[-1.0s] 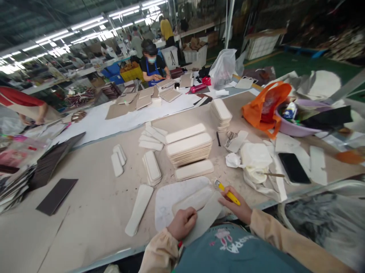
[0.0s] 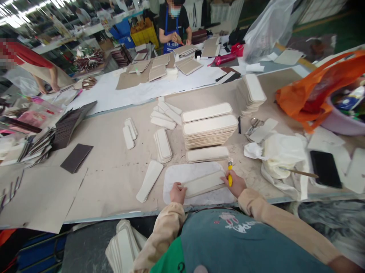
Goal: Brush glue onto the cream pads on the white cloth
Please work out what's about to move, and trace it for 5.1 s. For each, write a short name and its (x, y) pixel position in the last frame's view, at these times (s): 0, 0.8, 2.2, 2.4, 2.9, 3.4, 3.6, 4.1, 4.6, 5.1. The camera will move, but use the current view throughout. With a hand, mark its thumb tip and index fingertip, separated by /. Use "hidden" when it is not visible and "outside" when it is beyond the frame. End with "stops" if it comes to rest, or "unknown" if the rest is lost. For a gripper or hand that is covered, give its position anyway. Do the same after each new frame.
yellow-handled glue brush: (230, 175) (230, 176) (230, 174) (231, 173) (231, 173) (230, 175) (241, 176) (271, 175) (303, 179) (324, 184)
thin cream strip: (204, 184) (204, 184) (203, 183) (204, 184) (204, 184) (203, 185) (208, 181) (219, 176) (230, 180) (240, 183)
rounded beige pad: (204, 185) (204, 185) (204, 185) (204, 185) (205, 185) (205, 185) (209, 181) (223, 179) (239, 186) (251, 189)
left hand: (185, 188)/(181, 185) (186, 193)/(181, 187) (186, 192)/(183, 185) (186, 192)/(182, 186) (186, 192)/(183, 186) (186, 192)/(184, 189) (187, 189)/(185, 190) (194, 181)/(194, 177) (202, 188)/(200, 184) (214, 195)/(209, 190)
right hand: (223, 177)/(227, 178) (222, 178)/(227, 179) (225, 177)/(227, 173) (226, 177)/(228, 173) (225, 177)/(228, 175) (226, 178)/(229, 176) (233, 177)/(238, 176) (258, 179)/(269, 175) (285, 180)/(294, 178) (303, 184)/(313, 181)

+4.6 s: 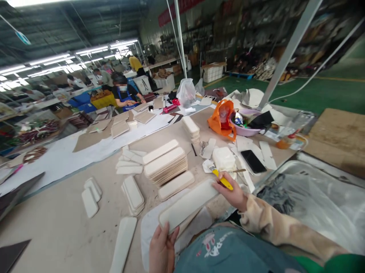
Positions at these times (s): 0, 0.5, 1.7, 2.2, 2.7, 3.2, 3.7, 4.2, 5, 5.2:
yellow-handled glue brush: (222, 180) (231, 178) (216, 190) (208, 187) (198, 175) (193, 170) (202, 176) (253, 179) (239, 174) (240, 179)
thin cream strip: (189, 203) (196, 201) (188, 211) (181, 207) (176, 191) (175, 183) stops
rounded beige pad: (189, 205) (197, 203) (188, 212) (181, 209) (176, 193) (175, 185) stops
left hand: (167, 223)/(166, 220) (177, 225)/(174, 222) (166, 229)/(167, 225) (161, 221)/(162, 220) (159, 199)/(160, 203) (160, 192)/(159, 196) (161, 213)/(159, 212) (168, 245)/(161, 230) (170, 239)/(163, 228) (171, 239)/(164, 228)
right hand: (214, 185)/(220, 181) (223, 183)/(228, 178) (208, 197)/(214, 190) (201, 191)/(206, 187) (192, 179)/(198, 177) (187, 172)/(192, 171) (197, 178)/(200, 178) (250, 176)/(249, 177) (237, 175)/(235, 173) (239, 181)/(235, 178)

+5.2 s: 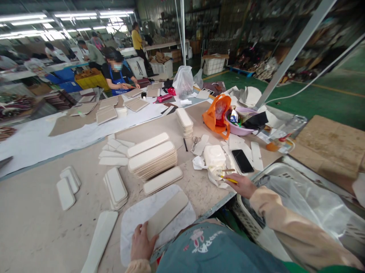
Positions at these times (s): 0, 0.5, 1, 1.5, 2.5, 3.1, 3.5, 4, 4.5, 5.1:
yellow-handled glue brush: (229, 180) (226, 177) (230, 183) (175, 209) (163, 214) (189, 194) (162, 218) (160, 224) (186, 203) (187, 197)
left hand: (152, 235)/(146, 223) (153, 237)/(146, 223) (153, 242)/(147, 224) stops
right hand: (227, 181)/(223, 178) (226, 180)/(222, 177) (228, 189)/(225, 182) (173, 211)/(176, 209) (162, 214)/(163, 214) (185, 195)/(187, 193) (161, 218)/(162, 217) (159, 224)/(159, 224) (183, 203)/(184, 202) (186, 198)/(187, 196)

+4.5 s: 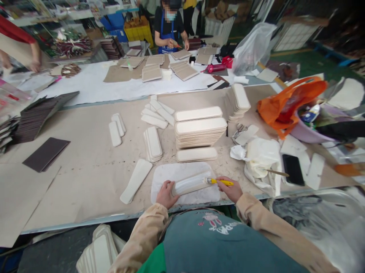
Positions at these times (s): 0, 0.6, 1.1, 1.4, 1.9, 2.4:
yellow-handled glue brush: (220, 182) (222, 178) (220, 178) (196, 183) (193, 181) (228, 179)
left hand: (177, 196)/(175, 183) (177, 196)/(175, 183) (177, 197)/(175, 183) (178, 198)/(174, 183) (178, 198)/(174, 183) (160, 190)/(155, 182)
right hand: (218, 181)/(217, 181) (222, 178)/(221, 176) (219, 178)/(218, 176) (198, 182)/(196, 182) (193, 182)/(193, 181) (227, 177)/(226, 177)

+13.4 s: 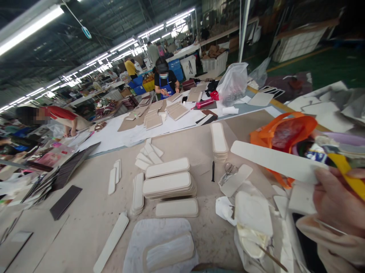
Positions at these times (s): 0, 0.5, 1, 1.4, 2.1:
yellow-handled glue brush: hidden outside (285, 272) outside (192, 246)
thin cream strip: hidden (283, 179) (217, 266) outside (165, 256)

